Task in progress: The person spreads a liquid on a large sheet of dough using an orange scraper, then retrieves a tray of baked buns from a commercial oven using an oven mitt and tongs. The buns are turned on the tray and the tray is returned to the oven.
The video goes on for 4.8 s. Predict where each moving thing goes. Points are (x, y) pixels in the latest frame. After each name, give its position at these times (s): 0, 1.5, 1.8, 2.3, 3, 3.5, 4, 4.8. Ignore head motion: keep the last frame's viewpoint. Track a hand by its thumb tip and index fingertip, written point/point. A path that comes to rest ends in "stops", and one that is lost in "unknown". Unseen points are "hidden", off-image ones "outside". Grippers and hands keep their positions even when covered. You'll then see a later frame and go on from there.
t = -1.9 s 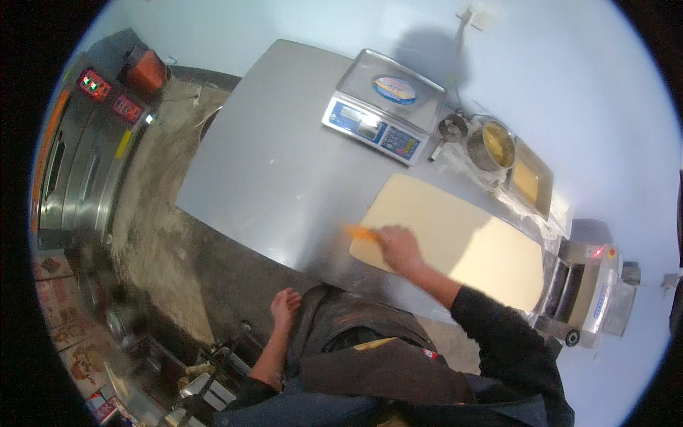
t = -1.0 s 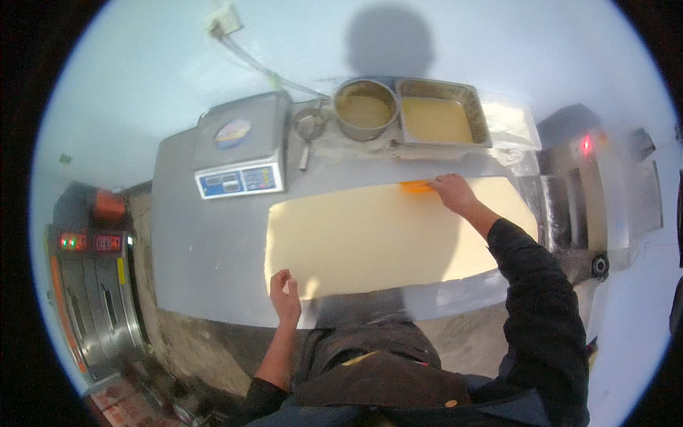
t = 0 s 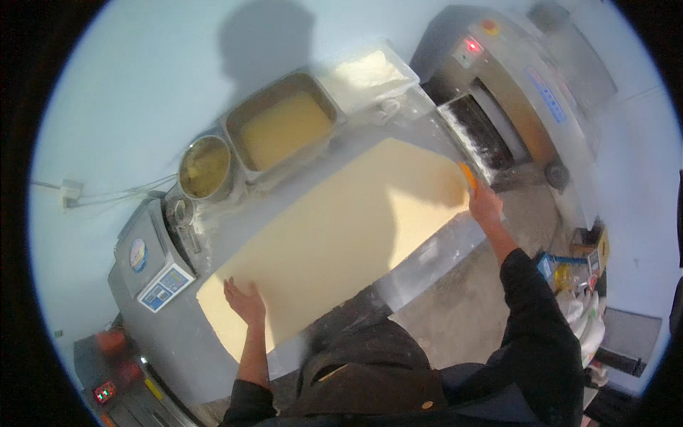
orange plastic scraper: (468, 178) (365, 309) (310, 343) (265, 367) (273, 362) (257, 378) (253, 348) (254, 367)
left hand: (252, 283)/(231, 277) (260, 361)/(237, 355) (263, 363)/(241, 357) (262, 374)/(242, 370) (274, 389)/(258, 390) (276, 389)/(259, 390) (277, 385)/(260, 385) (285, 388)/(269, 390)
right hand: (475, 191)/(478, 184) (359, 308)/(372, 296) (307, 346)/(321, 331) (271, 367)/(271, 352) (287, 357)/(266, 351) (272, 370)/(262, 362) (275, 349)/(266, 339) (262, 361)/(258, 351)

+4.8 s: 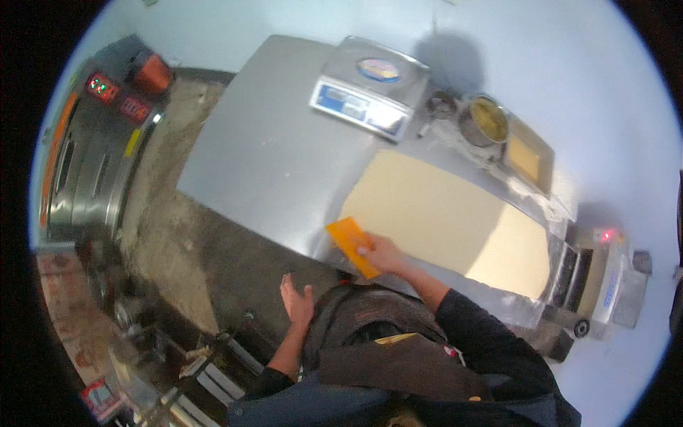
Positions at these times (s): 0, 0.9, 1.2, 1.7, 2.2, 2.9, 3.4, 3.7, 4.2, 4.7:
orange plastic scraper: (353, 247) (516, 184) (511, 157) (508, 164) (514, 162) stops
left hand: (307, 288)/(288, 275) (372, 287)/(351, 271) (378, 288)/(359, 272) (376, 295)/(355, 279) (403, 235)/(384, 205) (430, 278)/(424, 244) (452, 222)/(444, 192) (498, 234)/(499, 204) (519, 300)/(535, 277) (525, 293)/(541, 274)
right hand: (360, 249)/(358, 239) (511, 198)/(514, 182) (507, 171)/(511, 152) (502, 179)/(510, 160) (504, 192)/(518, 173) (494, 271)/(509, 254) (490, 298)/(506, 287) (488, 312)/(503, 305) (470, 339)/(483, 339) (465, 339)/(477, 340)

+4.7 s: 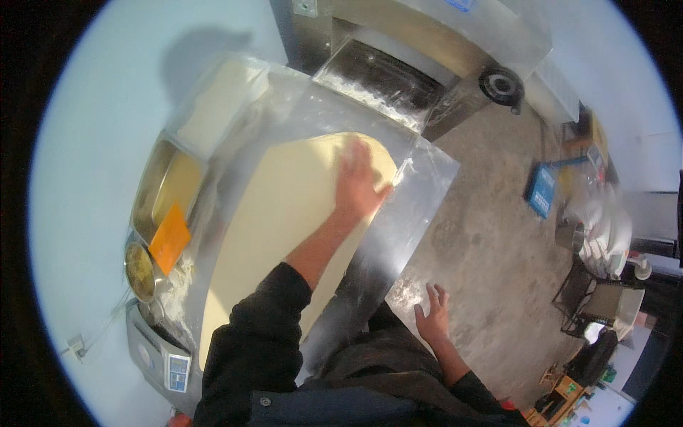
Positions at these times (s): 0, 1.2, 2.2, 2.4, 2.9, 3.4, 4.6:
left hand: (387, 184)/(361, 146) (381, 189)/(386, 156) (362, 247)/(379, 204) (347, 282)/(359, 236) (323, 355)/(313, 323) (304, 397)/(274, 387) (229, 302)/(208, 308)
right hand: (417, 306)/(429, 285) (420, 316)/(428, 299) (413, 333)/(422, 317) (409, 337)/(417, 322) (389, 344)/(395, 328) (371, 344)/(365, 329) (387, 311)/(383, 298)

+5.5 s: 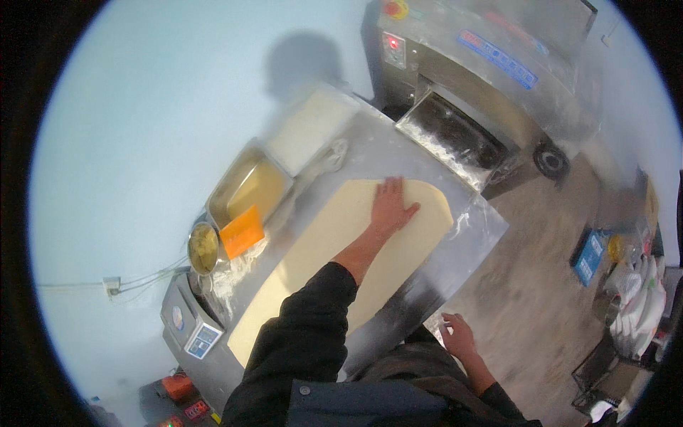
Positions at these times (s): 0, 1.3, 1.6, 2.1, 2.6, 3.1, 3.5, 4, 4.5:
left hand: (417, 206)/(399, 178) outside outside outside outside outside outside outside outside
right hand: (442, 327)/(444, 315) outside outside outside outside outside outside outside outside

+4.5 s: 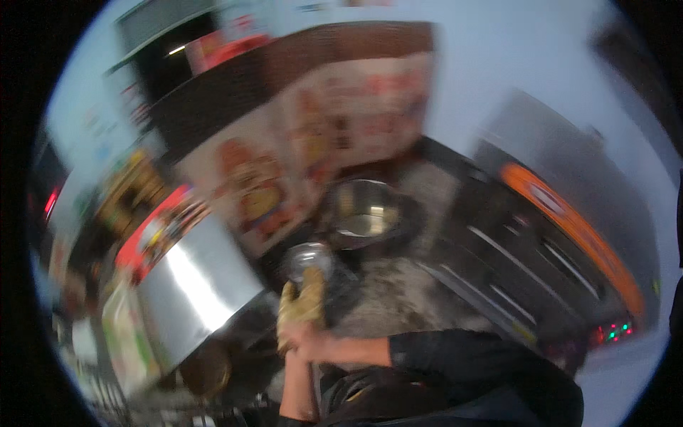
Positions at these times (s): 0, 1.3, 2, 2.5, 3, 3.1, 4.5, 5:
metal tongs: hidden (522, 412) (504, 423) (518, 413) outside outside (548, 374) (565, 329)
yellow quilted oven mitt: (301, 312) (561, 320) (526, 341) (533, 254) (524, 234) (527, 233) (510, 303) (507, 313)
steel upper oven door: (550, 256) (549, 290) (533, 297) (559, 298) stops
baking tray of buns: hidden (546, 231) (546, 231) hidden hidden hidden (544, 263) (539, 265)
left hand: (304, 300)/(301, 286) (560, 319)/(558, 311) (526, 341)/(526, 331) (524, 253)/(531, 244) (526, 231)/(529, 226) (529, 232)/(532, 228) (515, 298)/(518, 290) (514, 309)/(515, 299)
right hand: (291, 347)/(283, 334) outside outside (496, 420)/(492, 424) outside (472, 423)/(470, 426) (524, 389)/(517, 391) (549, 345)/(543, 353)

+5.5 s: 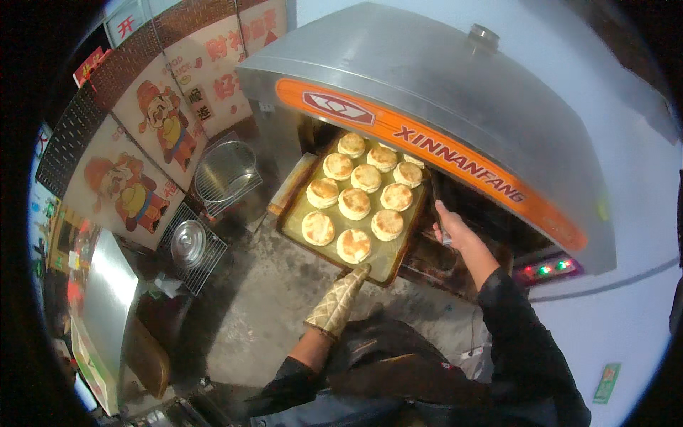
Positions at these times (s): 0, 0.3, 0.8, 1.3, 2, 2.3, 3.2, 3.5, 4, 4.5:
metal tongs: (439, 203) (430, 196) (426, 186) (438, 171) (416, 169) (415, 174) (418, 163) (389, 157) (378, 152) (388, 142)
baking tray of buns: (360, 201) (359, 198) (361, 195) (365, 187) (367, 185) (368, 183) (359, 187) stops
round golden bun: (384, 146) (386, 146) (390, 146) (396, 140) (397, 140) (385, 146) (387, 146) (397, 138) stops
round golden bun: (359, 134) (363, 134) (367, 134) (375, 128) (377, 127) (374, 127) (363, 128) (368, 126) (358, 132) (362, 133)
right hand: (437, 201)/(434, 216) (432, 186)/(428, 199) (427, 185)/(425, 195) (456, 195)/(453, 177) (419, 174)/(417, 184) (415, 171)/(414, 181) (439, 191)/(436, 167) (402, 169)/(401, 175) (380, 158)/(383, 167) (411, 164)/(406, 147)

